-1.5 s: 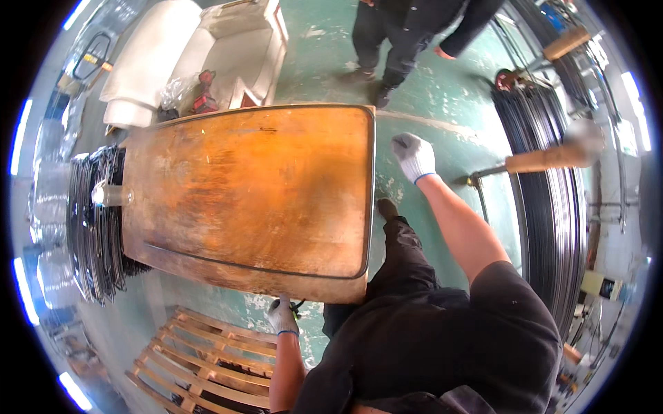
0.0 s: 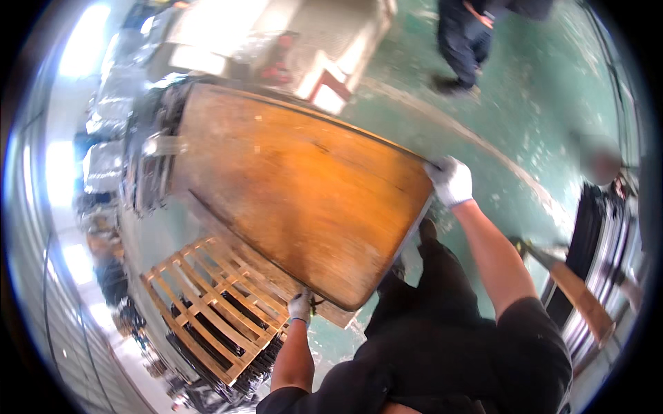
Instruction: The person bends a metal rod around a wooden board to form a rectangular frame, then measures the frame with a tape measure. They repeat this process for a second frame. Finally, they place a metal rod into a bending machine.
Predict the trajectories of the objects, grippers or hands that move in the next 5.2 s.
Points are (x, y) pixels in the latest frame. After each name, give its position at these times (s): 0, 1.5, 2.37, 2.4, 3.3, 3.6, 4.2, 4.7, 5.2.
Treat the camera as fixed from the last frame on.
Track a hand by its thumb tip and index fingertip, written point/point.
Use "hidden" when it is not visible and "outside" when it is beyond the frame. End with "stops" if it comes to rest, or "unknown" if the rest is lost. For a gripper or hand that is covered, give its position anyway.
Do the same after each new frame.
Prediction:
black marker pen: (318, 302) (376, 347) (372, 351) (372, 351) (404, 327) (397, 330) (333, 311) (350, 294) (330, 313)
left hand: (306, 286)/(310, 296) (362, 338)/(364, 343) (359, 343)/(360, 346) (359, 343)/(360, 346) (391, 318)/(392, 321) (382, 321)/(384, 324) (319, 303)/(322, 308) (336, 282)/(336, 286) (318, 303)/(318, 309)
right hand: (427, 166)/(429, 162) (384, 281)/(384, 276) (386, 274)/(384, 270) (391, 268)/(389, 264) (433, 193)/(433, 191) (423, 212)/(417, 202) (372, 221)/(367, 206) (378, 210)/(373, 199) (427, 170)/(428, 164)

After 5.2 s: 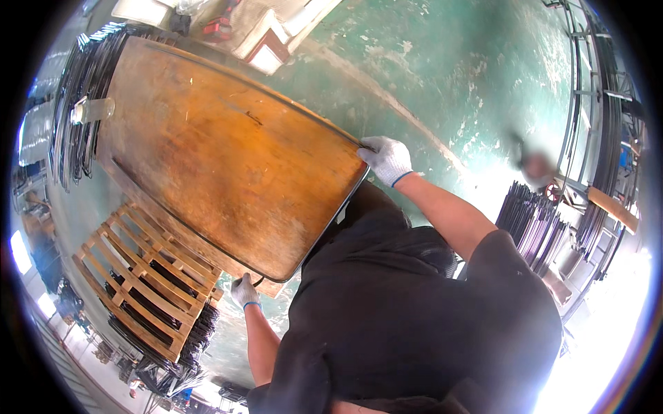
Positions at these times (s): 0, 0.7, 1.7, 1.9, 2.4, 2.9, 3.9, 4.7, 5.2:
black marker pen: (258, 282) (264, 273) (266, 270) (268, 271) (267, 268) (262, 271) (261, 270) (305, 310) (319, 320)
left hand: (246, 273)/(246, 278) (255, 265)/(253, 270) (253, 265)/(252, 270) (254, 265)/(253, 269) (254, 263)/(253, 267) (252, 263)/(251, 268) (249, 264)/(248, 269) (290, 307)/(292, 307) (305, 317)/(307, 317)
right hand: (361, 152)/(363, 145) (362, 149)/(362, 144) (363, 149)/(363, 147) (364, 149)/(364, 145) (365, 148)/(366, 144) (364, 147)/(365, 146) (364, 149)/(364, 141) (309, 255)/(309, 250) (310, 253)/(310, 249)

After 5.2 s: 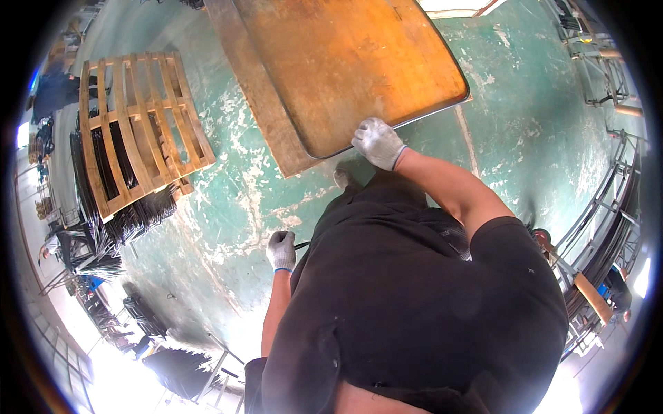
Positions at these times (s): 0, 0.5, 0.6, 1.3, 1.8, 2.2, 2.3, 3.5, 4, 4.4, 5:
U-shaped bent metal rod frame: (399, 125) (398, 126) (397, 126) (395, 130) (399, 130) (401, 128) (402, 126) (395, 131) (388, 129) (380, 138) hidden
black marker pen: (301, 245) (300, 237) (302, 236) (304, 227) (313, 219) (320, 216) (322, 215) hidden hidden hidden (297, 288)
left hand: (289, 234)/(289, 236) (289, 223)/(289, 225) (292, 223)/(292, 225) (300, 209)/(298, 213) (313, 200)/(310, 205) (320, 196)/(316, 202) (321, 197)/(317, 202) (341, 210)/(335, 216) (341, 222)/(337, 227) (320, 247)/(321, 248) (289, 292)/(294, 288)
right hand: (361, 148)/(363, 145) (360, 150)/(361, 146) (360, 150)/(360, 146) (398, 133)/(397, 131) (394, 139)/(395, 135) (392, 143)/(393, 135) (392, 143)/(394, 135) (397, 138)/(397, 134) (397, 134)/(396, 128) (343, 164)/(339, 158) (265, 189)/(265, 183)

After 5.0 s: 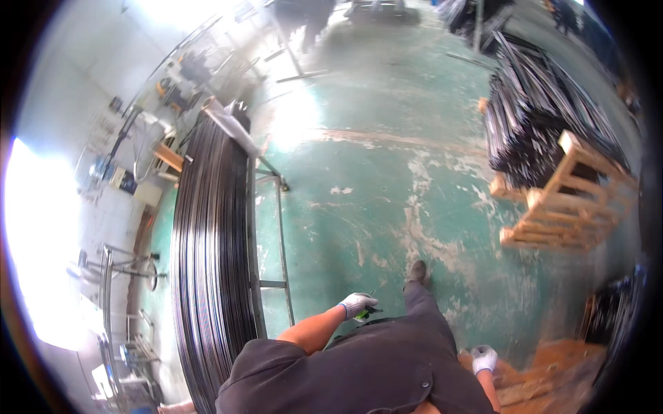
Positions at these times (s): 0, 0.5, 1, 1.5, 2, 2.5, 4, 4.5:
black marker pen: (374, 310) (327, 213) (290, 133) (229, 129) hidden hidden hidden hidden
green and black tape measure: (362, 316) hidden hidden hidden hidden (214, 128) stops
left hand: (375, 300)/(374, 304) (342, 220)/(342, 224) (282, 129)/(282, 132) (235, 122)/(233, 127) (226, 139)/(223, 142) (216, 131)/(213, 134) (205, 161)/(206, 165) (156, 166)/(155, 168)
right hand: (474, 348)/(477, 349) (440, 164)/(442, 164) (395, 124)/(399, 125) (334, 74)/(337, 75) (289, 67)/(291, 67) (256, 70)/(257, 70) (178, 130)/(179, 132) (166, 141)/(168, 142)

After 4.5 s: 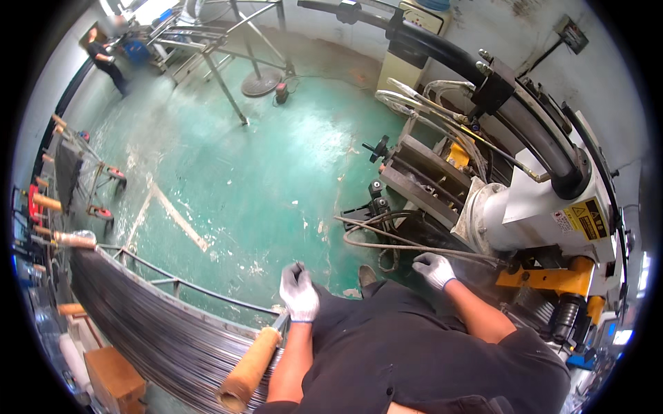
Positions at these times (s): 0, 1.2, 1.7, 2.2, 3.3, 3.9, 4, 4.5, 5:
metal hex key: hidden (310, 177) (370, 98) (372, 77) (377, 87) (385, 80) (388, 81) (377, 80) (374, 129)
left hand: (305, 273)/(302, 270) (273, 157)/(276, 149) (300, 84)/(305, 84) (343, 15)/(356, 28) (362, 23)/(365, 30) (377, 25)/(376, 36) (379, 26)/(377, 36) (378, 18)/(377, 32) (345, 62)/(336, 71)
right hand: (414, 266)/(416, 262) (309, 132)/(309, 135) (344, 56)/(352, 56) (343, 39)/(349, 38) (351, 49)/(352, 56) (358, 54)/(359, 60) (359, 50)/(356, 59) (352, 45)/(355, 52) (350, 101)/(349, 108)

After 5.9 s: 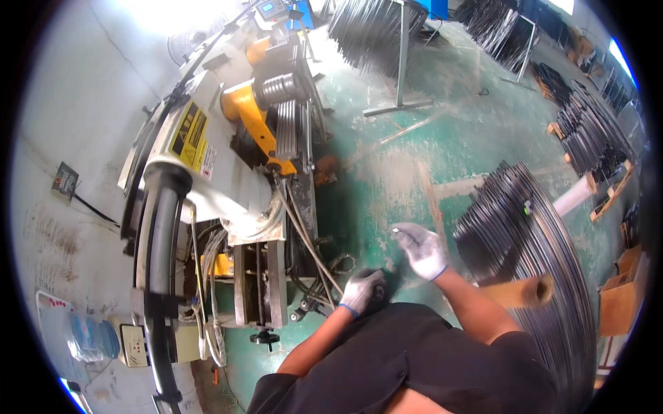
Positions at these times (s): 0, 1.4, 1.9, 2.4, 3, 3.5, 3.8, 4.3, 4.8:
metal hex key: (397, 230) (364, 48) (346, 36) (325, 24) (301, 8) outside outside (278, 1) (262, 17)
left hand: (380, 273)/(383, 276) (356, 51)/(357, 53) (322, 31)/(319, 32) (295, 31)/(292, 32) (294, 35)/(292, 37) stops
right hand: (401, 236)/(396, 231) (366, 46)/(366, 50) (348, 34)/(347, 37) (327, 22)/(326, 25) (303, 6)/(301, 8) outside outside outside (264, 16)/(263, 18)

